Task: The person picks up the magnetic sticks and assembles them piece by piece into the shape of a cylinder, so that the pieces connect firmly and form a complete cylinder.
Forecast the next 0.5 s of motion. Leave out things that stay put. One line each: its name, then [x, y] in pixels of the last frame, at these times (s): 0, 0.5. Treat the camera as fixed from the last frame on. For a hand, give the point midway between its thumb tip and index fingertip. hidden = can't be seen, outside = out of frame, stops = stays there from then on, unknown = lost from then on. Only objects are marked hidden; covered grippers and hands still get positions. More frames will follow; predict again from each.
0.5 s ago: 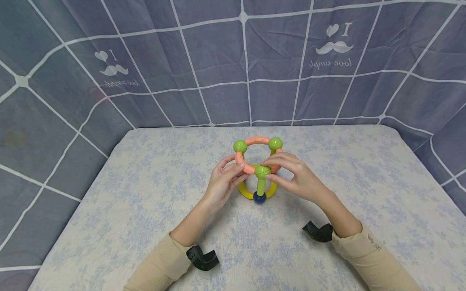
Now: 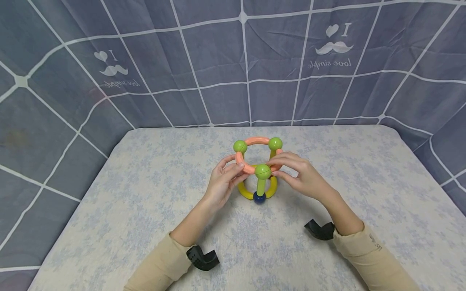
left hand: [239, 160] [234, 171]
right hand: [269, 172] [278, 161]

